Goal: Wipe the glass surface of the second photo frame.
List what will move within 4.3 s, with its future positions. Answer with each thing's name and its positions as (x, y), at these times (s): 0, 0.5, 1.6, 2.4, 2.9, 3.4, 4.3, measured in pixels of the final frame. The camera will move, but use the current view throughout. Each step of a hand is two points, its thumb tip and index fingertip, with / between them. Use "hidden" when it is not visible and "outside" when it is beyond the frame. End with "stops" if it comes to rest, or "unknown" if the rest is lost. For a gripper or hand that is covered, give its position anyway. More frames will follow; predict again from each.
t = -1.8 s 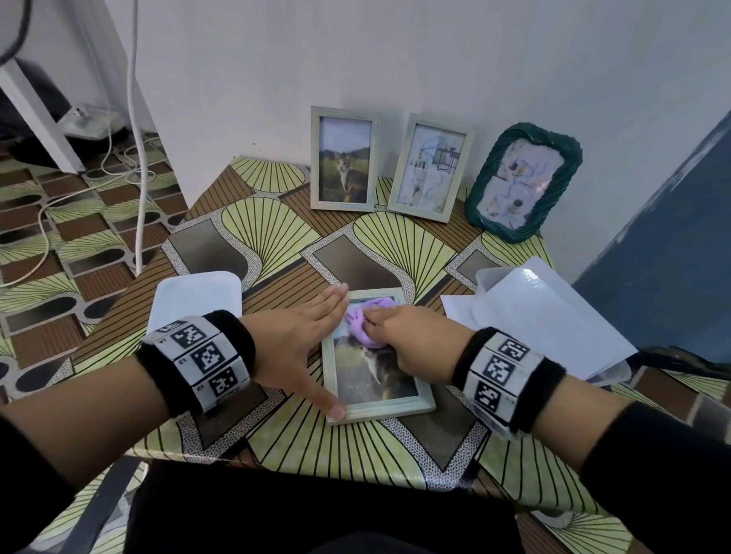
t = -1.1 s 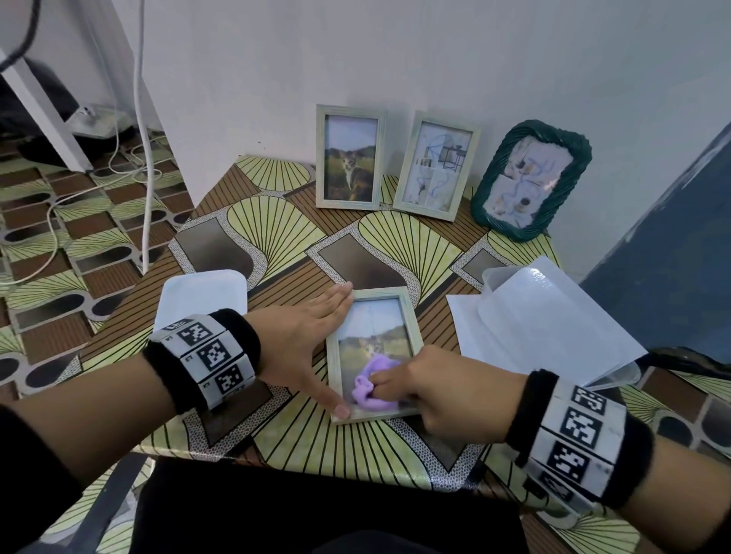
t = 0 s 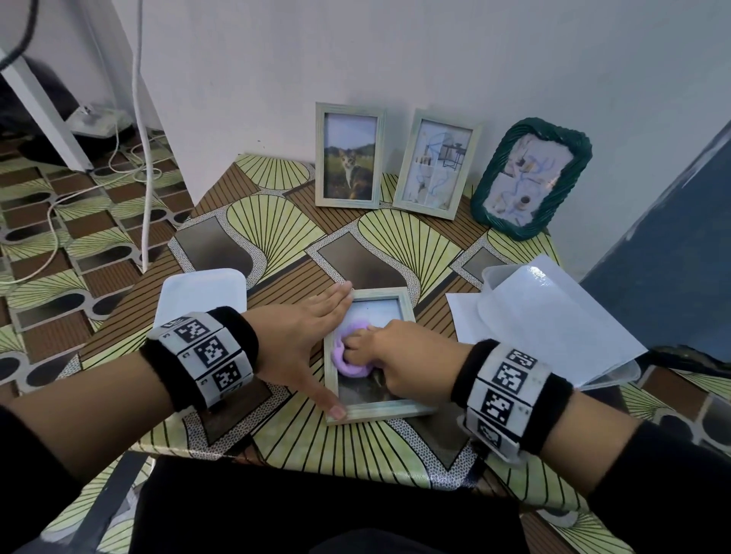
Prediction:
pale wooden frame with cat photo: (375, 354) (375, 351) (370, 356) (347, 353) (346, 351) (344, 350) (357, 297)
purple cloth: (349, 350) (386, 360) (379, 349) (320, 293) (196, 316) (193, 305) (193, 305)
left hand: (341, 413)/(352, 290) (342, 411)/(353, 289) (352, 370)/(362, 288) (313, 295)/(325, 276) (174, 329)/(216, 294) (213, 333)/(264, 289) (323, 327)/(329, 272)
right hand: (375, 370)/(365, 375) (410, 383)/(392, 382) (429, 295)/(409, 303) (389, 312)/(367, 316) (361, 325)/(367, 302) (384, 321)/(391, 298) (406, 300)/(404, 266)

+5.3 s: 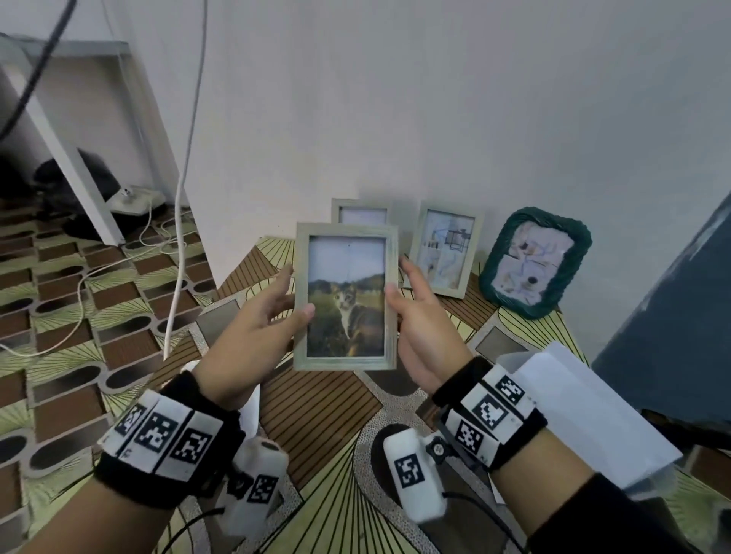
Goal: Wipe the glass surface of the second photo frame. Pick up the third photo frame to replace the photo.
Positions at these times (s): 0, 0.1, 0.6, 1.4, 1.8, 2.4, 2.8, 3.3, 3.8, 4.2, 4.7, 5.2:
pale wooden frame with cat photo: (346, 297) (333, 293) (290, 236) (277, 247) stops
pale wooden frame with furniture picture: (445, 250) (445, 250) (445, 250) (445, 250) (445, 250) (445, 250) (445, 250) (440, 245) (470, 190) (430, 289) (388, 409) (392, 416)
left hand: (309, 305)/(293, 257) (295, 297)/(289, 258) (259, 233)/(251, 204) (257, 257)/(237, 225) (256, 233)/(239, 214) (355, 226)/(362, 215) (411, 239)/(406, 218) (411, 256)/(406, 233) (418, 208)/(421, 175) (366, 308)/(371, 263) (333, 435)/(343, 390) (369, 430)/(364, 425)
right hand: (384, 286)/(392, 249) (365, 281)/(377, 238) (319, 231)/(322, 190) (300, 243)/(303, 209) (301, 223)/(310, 206) (430, 222)/(424, 214) (483, 238)/(480, 236) (473, 262)/(461, 252) (513, 199)/(514, 184) (485, 299)/(475, 283) (429, 402)/(440, 393) (426, 407)/(435, 390)

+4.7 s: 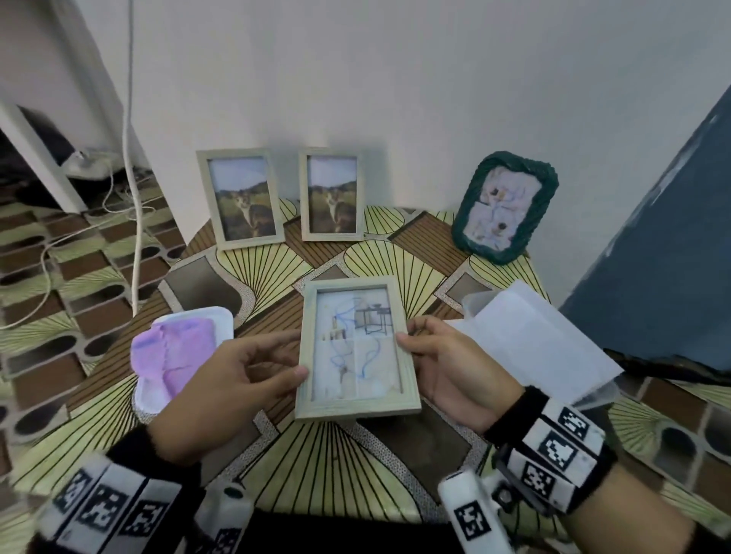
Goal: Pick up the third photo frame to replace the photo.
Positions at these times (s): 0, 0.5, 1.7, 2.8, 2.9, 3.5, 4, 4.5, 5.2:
pale wooden frame with furniture picture: (355, 346) (361, 354) (323, 378) (325, 379) (325, 380) (326, 380) (326, 381) (334, 367) (330, 343)
brown backing board with stand: hidden hidden (323, 378) (325, 379) (325, 379) (326, 380) (326, 381) (334, 367) (330, 343)
left hand: (302, 372)/(311, 331) (338, 366)/(334, 365) (282, 389)/(305, 371) (298, 374)/(292, 352) (291, 376)/(291, 349) (293, 377)/(297, 353) (306, 339)/(307, 313) (284, 349)/(292, 330) (282, 333)/(266, 320)
right hand: (395, 338)/(405, 329) (394, 344)/(402, 329) (354, 384)/(352, 380) (343, 351)/(368, 353) (348, 350)/(369, 350) (350, 372)/(361, 347) (359, 462)/(392, 426) (399, 354)/(388, 347) (384, 328)/(388, 332)

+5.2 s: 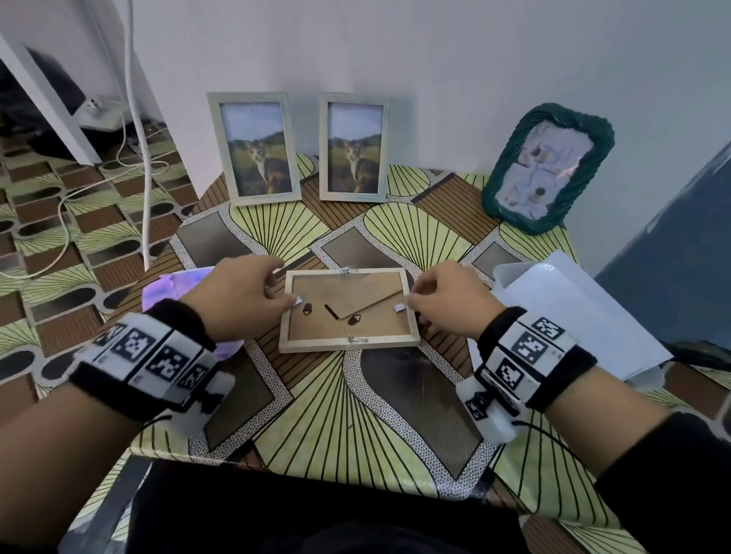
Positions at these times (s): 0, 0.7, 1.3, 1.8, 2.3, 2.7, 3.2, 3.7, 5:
pale wooden frame with furniture picture: (348, 308) (346, 312) (345, 314) (347, 315) (359, 335) (359, 345) stops
brown backing board with stand: (348, 308) (346, 312) (345, 314) (347, 315) (359, 335) (359, 345) (366, 347) (367, 347) (359, 348)
left hand: (298, 295)/(282, 280) (301, 297)/(292, 278) (289, 292)/(292, 271) (298, 339)/(302, 315) (314, 333)/(311, 337) (343, 317)/(341, 289) (348, 357)/(387, 318) (357, 352)/(377, 327) (362, 322)/(375, 303)
right hand: (406, 295)/(410, 300) (395, 306)/(407, 298) (400, 317)/(408, 305) (363, 293)/(363, 270) (388, 329)/(404, 329) (395, 358)/(394, 358) (411, 343)/(396, 308) (406, 337)/(392, 298) (403, 363)/(392, 298)

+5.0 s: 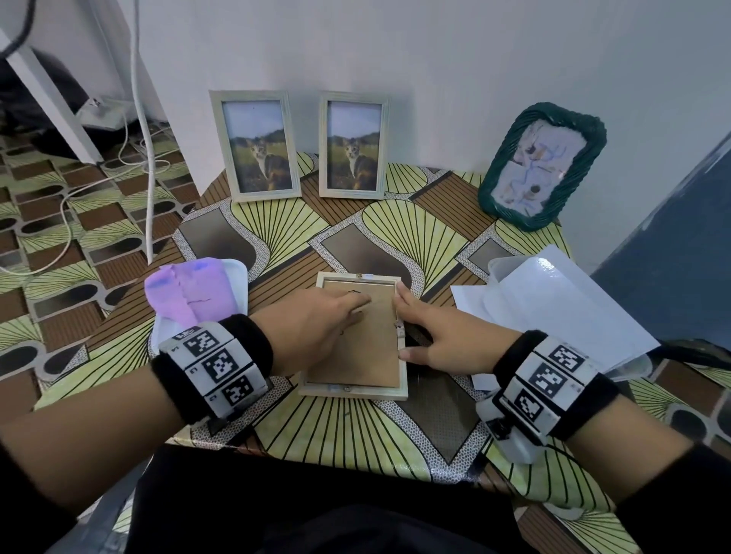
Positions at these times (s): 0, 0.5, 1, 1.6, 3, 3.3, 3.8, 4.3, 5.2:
pale wooden frame with furniture picture: (356, 336) (355, 334) (355, 315) (348, 318) (383, 338) (383, 339) (384, 336) (365, 332) (363, 332)
brown backing board with stand: (356, 338) (352, 338) (346, 360) (336, 384) (300, 305) (299, 313) (293, 315) (282, 288) (282, 288)
left hand: (359, 313)/(372, 295) (357, 311)/(373, 291) (339, 344)/(365, 319) (336, 369)/(352, 348) (288, 296)/(291, 293) (311, 330)/(302, 317) (280, 333)/(313, 298) (303, 293)/(320, 275) (344, 372)/(362, 311)
right hand: (399, 353)/(389, 291) (394, 351)/(387, 290) (388, 351)/(387, 289) (385, 351)/(380, 293) (411, 356)/(403, 294) (411, 356)/(404, 292) (410, 353)/(402, 293) (390, 352)/(383, 292) (377, 374)/(371, 330)

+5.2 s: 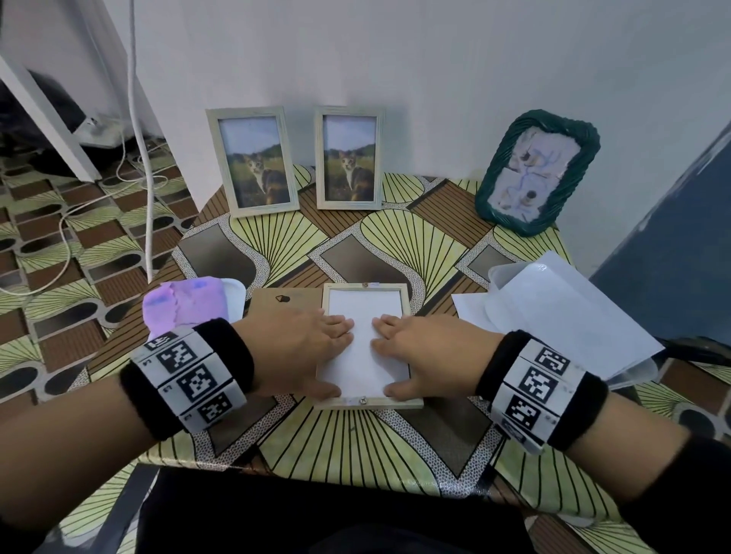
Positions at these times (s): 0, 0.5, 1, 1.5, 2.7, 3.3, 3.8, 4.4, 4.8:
left hand: (348, 386)/(364, 324) (346, 388)/(361, 325) (349, 386)/(361, 324) (350, 387)/(361, 325) (350, 307)/(342, 291) (352, 307)/(343, 290) (351, 308)/(341, 288) (354, 311)/(342, 289) (351, 314)/(342, 291)
right hand: (381, 387)/(374, 342) (387, 394)/(389, 359) (388, 392)/(374, 354) (388, 394)/(383, 365) (370, 328)/(387, 297) (367, 315)/(388, 298) (370, 315)/(386, 296) (364, 311)/(387, 299) (364, 330)/(388, 302)

